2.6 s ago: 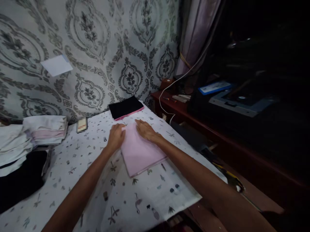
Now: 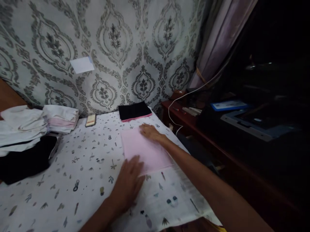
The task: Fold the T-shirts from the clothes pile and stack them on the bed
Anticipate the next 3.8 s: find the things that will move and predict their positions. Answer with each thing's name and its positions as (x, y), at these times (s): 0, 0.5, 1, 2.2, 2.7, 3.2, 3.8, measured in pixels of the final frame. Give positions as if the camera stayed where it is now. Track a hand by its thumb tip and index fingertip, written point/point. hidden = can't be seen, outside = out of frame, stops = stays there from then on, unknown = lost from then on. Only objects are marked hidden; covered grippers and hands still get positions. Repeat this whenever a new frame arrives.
pink T-shirt: (144, 151) (140, 148) (134, 149) (136, 109) (135, 112) (133, 111) (133, 110)
left hand: (142, 175)/(143, 163) (126, 156)/(126, 153) (120, 148)/(120, 149) (123, 110)/(122, 107) (132, 107)/(129, 103) (127, 115)/(123, 111) (48, 132)/(53, 129)
right hand: (140, 132)/(138, 129) (144, 131)/(146, 128) unknown

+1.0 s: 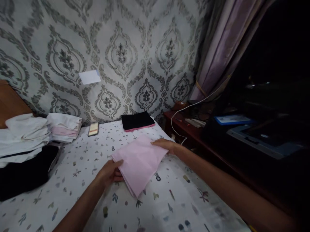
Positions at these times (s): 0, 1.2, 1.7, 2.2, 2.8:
pink T-shirt: (139, 162) (139, 119) stops
left hand: (124, 161)/(124, 161) (126, 119)/(125, 116) (136, 117)/(132, 112) (130, 124)/(126, 120) (50, 140)/(55, 137)

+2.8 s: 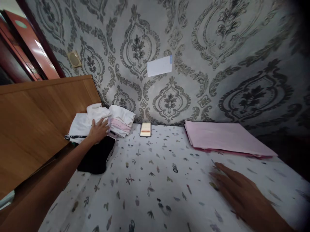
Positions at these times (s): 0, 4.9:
crumpled white garment: (98, 115) (85, 117)
left hand: (108, 132)/(112, 130) (99, 127)/(105, 122)

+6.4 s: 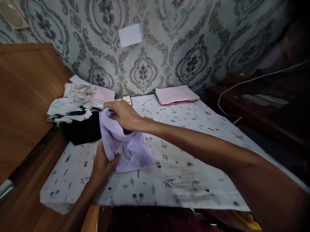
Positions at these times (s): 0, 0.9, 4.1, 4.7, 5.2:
lavender Adidas T-shirt: (125, 143) (142, 159) (160, 147) (159, 147) (165, 147)
left hand: (116, 154)/(105, 136) (118, 125)/(117, 126) (158, 139)/(152, 142) (192, 115)/(194, 115) (203, 114)/(207, 113)
right hand: (109, 114)/(106, 117) (199, 122)/(198, 124) (252, 188)/(239, 187) (226, 154)/(228, 155) (246, 154)/(245, 150)

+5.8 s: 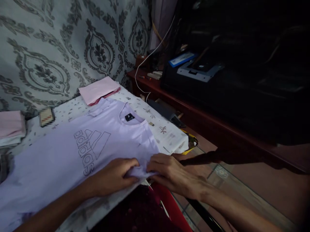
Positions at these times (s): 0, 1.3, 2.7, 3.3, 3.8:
lavender Adidas T-shirt: (85, 151) (96, 145) (99, 150) (101, 149) (99, 153)
left hand: (137, 180)/(142, 174) (85, 86)/(88, 86) (25, 150)/(28, 148) (13, 206)/(19, 195) unknown
right hand: (150, 173)/(146, 176) (111, 108)/(111, 107) (87, 122)/(85, 121) (36, 147)/(37, 145) (32, 147)/(31, 145)

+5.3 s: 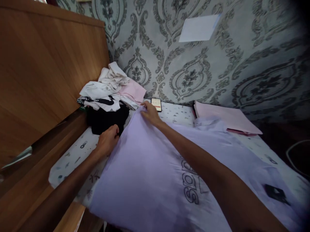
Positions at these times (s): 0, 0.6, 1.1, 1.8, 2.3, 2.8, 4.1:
lavender Adidas T-shirt: (186, 177) (191, 178) (188, 176) (181, 178) (177, 174) (180, 174) (183, 184)
left hand: (117, 137)/(118, 134) (137, 151)/(138, 141) (139, 134)/(138, 125) (141, 124)/(139, 118) (174, 136)/(175, 128) (170, 133)/(170, 126) (145, 161)/(148, 149)
right hand: (141, 112)/(140, 106) (149, 137)/(145, 132) (147, 136)/(144, 130) (169, 131)/(164, 127) (220, 126)/(225, 121) (223, 125)/(223, 122) (229, 187)/(223, 171)

